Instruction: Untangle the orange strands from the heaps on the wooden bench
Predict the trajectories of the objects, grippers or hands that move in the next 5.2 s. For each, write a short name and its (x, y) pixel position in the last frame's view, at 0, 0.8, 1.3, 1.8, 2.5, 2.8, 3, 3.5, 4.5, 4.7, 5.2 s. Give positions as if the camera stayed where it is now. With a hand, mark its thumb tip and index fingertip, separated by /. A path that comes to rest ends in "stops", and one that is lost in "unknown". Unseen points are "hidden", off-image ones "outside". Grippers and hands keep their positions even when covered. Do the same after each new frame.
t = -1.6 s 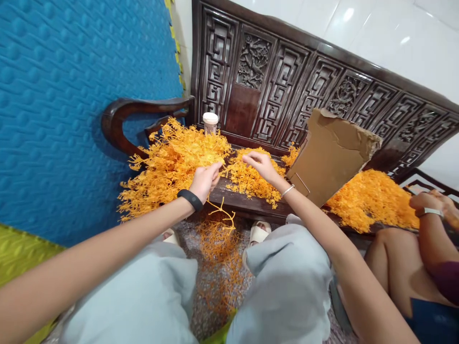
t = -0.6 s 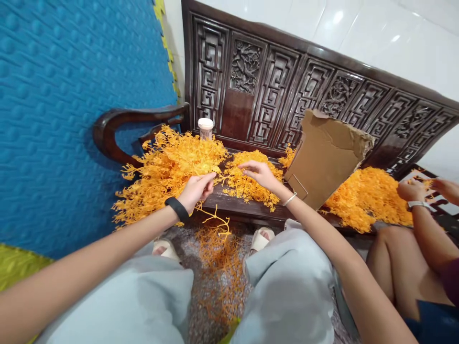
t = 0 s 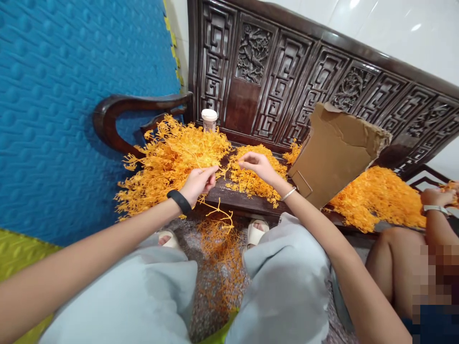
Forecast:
branched orange plastic stem: (214, 207) (233, 206) (200, 213) (202, 213) (206, 212) (209, 211) (212, 209) (236, 204) (256, 216) (209, 231) (202, 230)
left hand: (219, 168)/(212, 182) (239, 168)/(230, 181) (228, 176)/(209, 188) (236, 183)/(214, 195) (234, 179)/(215, 197) (229, 171)/(216, 189) (228, 167)/(217, 184) (238, 159)/(233, 175) (276, 195)/(253, 208) (250, 194)/(231, 208) (233, 184)/(218, 208)
right hand: (239, 165)/(241, 163) (261, 156)/(261, 158) (277, 161)/(278, 161) (267, 158)/(263, 155) (242, 181)/(246, 176) (249, 179)/(251, 176) (252, 171)/(254, 171) (251, 153)/(251, 156) unknown

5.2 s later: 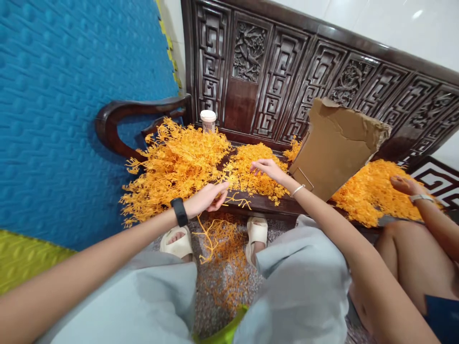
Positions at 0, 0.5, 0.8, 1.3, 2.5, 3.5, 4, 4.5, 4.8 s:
branched orange plastic stem: (204, 229) (204, 230) (204, 229) (226, 220) (215, 208) (210, 224) (233, 215) (222, 231) (210, 224)
left hand: (232, 184)/(219, 207) (240, 192)/(222, 215) (239, 193)/(222, 211) (243, 180)/(238, 191) (221, 180)/(221, 192) (235, 182)/(220, 198) (242, 175)/(234, 184) (248, 184)/(232, 198) (222, 172)/(206, 192)
right hand: (252, 164)/(251, 170) (236, 187)/(238, 187) (241, 186)/(245, 185) (247, 170)/(248, 170) (252, 151)/(248, 160) (250, 171)/(252, 174) (248, 159)/(248, 162) (275, 156)/(274, 156) (272, 150)/(272, 147)

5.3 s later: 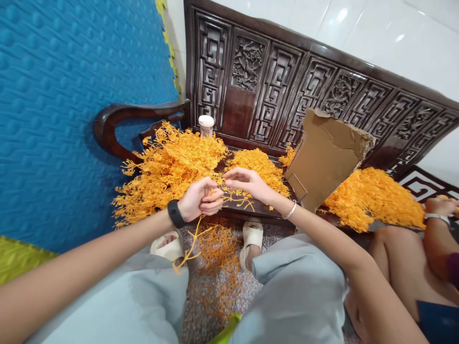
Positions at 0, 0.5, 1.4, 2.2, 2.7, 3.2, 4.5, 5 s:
branched orange plastic stem: (199, 223) (210, 221) (230, 223) (209, 219) (219, 219) (227, 202) (226, 214) (225, 216)
left hand: (219, 185)/(205, 199) (236, 188)/(221, 200) (249, 184)/(239, 194) (227, 179)/(213, 191) (229, 180)/(219, 188) (225, 172)/(217, 179) (230, 174)/(221, 186) (232, 177)/(222, 188)
right hand: (227, 185)/(224, 181) (238, 182)/(237, 183) (273, 169)/(269, 171) (239, 174)/(235, 175) (234, 168)/(233, 168) (224, 160)/(223, 160) (236, 180)/(231, 175) (242, 168)/(242, 168)

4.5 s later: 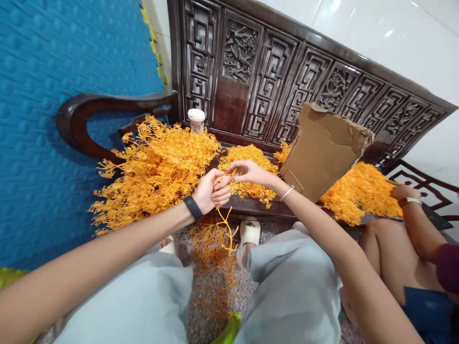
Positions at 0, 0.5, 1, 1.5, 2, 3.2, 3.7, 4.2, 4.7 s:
branched orange plastic stem: (222, 217) (221, 219) (233, 211) (233, 202) (231, 228) (219, 200) (221, 204) (198, 216) (240, 230)
left hand: (225, 174)/(215, 188) (227, 177)/(216, 190) (233, 175)/(227, 185) (228, 166)/(223, 177) (250, 191)/(240, 208) (222, 177)/(215, 184) (231, 182)/(220, 196) (226, 181)/(213, 201) (250, 207)/(230, 224)
right hand: (232, 180)/(226, 175) (238, 167)/(237, 167) (240, 164)/(239, 164) (233, 153)/(232, 154) (256, 148)/(255, 149) (232, 170)/(228, 161) (227, 172)/(226, 169) (236, 166)/(236, 167) (273, 162)/(272, 162)

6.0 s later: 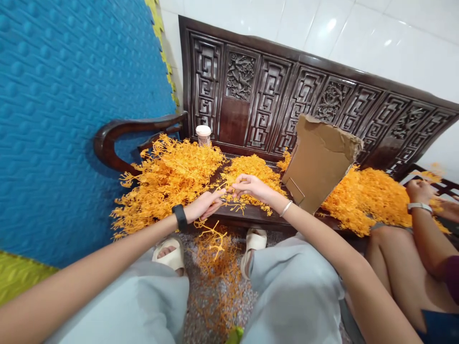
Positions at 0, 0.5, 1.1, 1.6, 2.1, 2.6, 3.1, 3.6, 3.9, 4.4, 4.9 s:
branched orange plastic stem: (212, 229) (217, 220) (210, 216) (229, 215) (213, 244) (195, 233) (194, 234) (193, 234) (195, 234) (225, 212) (205, 242)
left hand: (228, 189)/(208, 211) (228, 190)/(217, 211) (232, 184)/(219, 207) (238, 179)/(234, 194) (239, 202)/(221, 220) (227, 205)/(205, 215) (227, 212)/(206, 220) (225, 208)/(206, 218) (226, 203)/(208, 215) (233, 187)/(224, 201) (229, 201)/(211, 220)
right hand: (233, 187)/(237, 186) (238, 181)/(240, 181) (252, 173)/(251, 173) (248, 158)/(246, 159) (257, 163)/(256, 160) (235, 168)/(231, 186) (233, 198)/(233, 200) (239, 190)/(239, 189) (242, 186)/(242, 187) (246, 169)/(243, 167) (266, 167)/(263, 165)

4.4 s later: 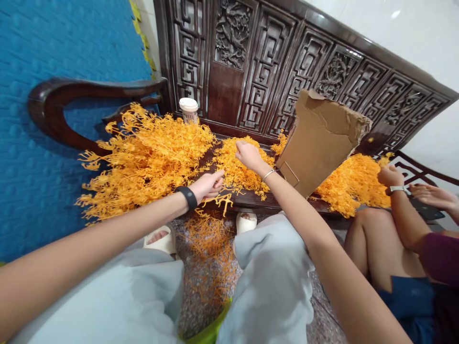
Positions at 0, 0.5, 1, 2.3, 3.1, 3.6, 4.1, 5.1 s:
branched orange plastic stem: (216, 199) (194, 232) (177, 225) (184, 230) (207, 208) (207, 226) (215, 247) hidden
left hand: (225, 171)/(215, 187) (221, 187)/(200, 208) (209, 184)/(183, 200) (221, 186)/(196, 206) (197, 174)/(218, 178) (205, 241)/(228, 215) (203, 249)/(214, 236) (183, 207)/(186, 203)
right hand: (240, 152)/(236, 149) (260, 150)/(257, 148) (243, 147)/(240, 148) (249, 147)/(246, 146) (231, 158)/(231, 153) (221, 163)/(220, 160) (214, 168)/(213, 165) (179, 175)/(172, 172)

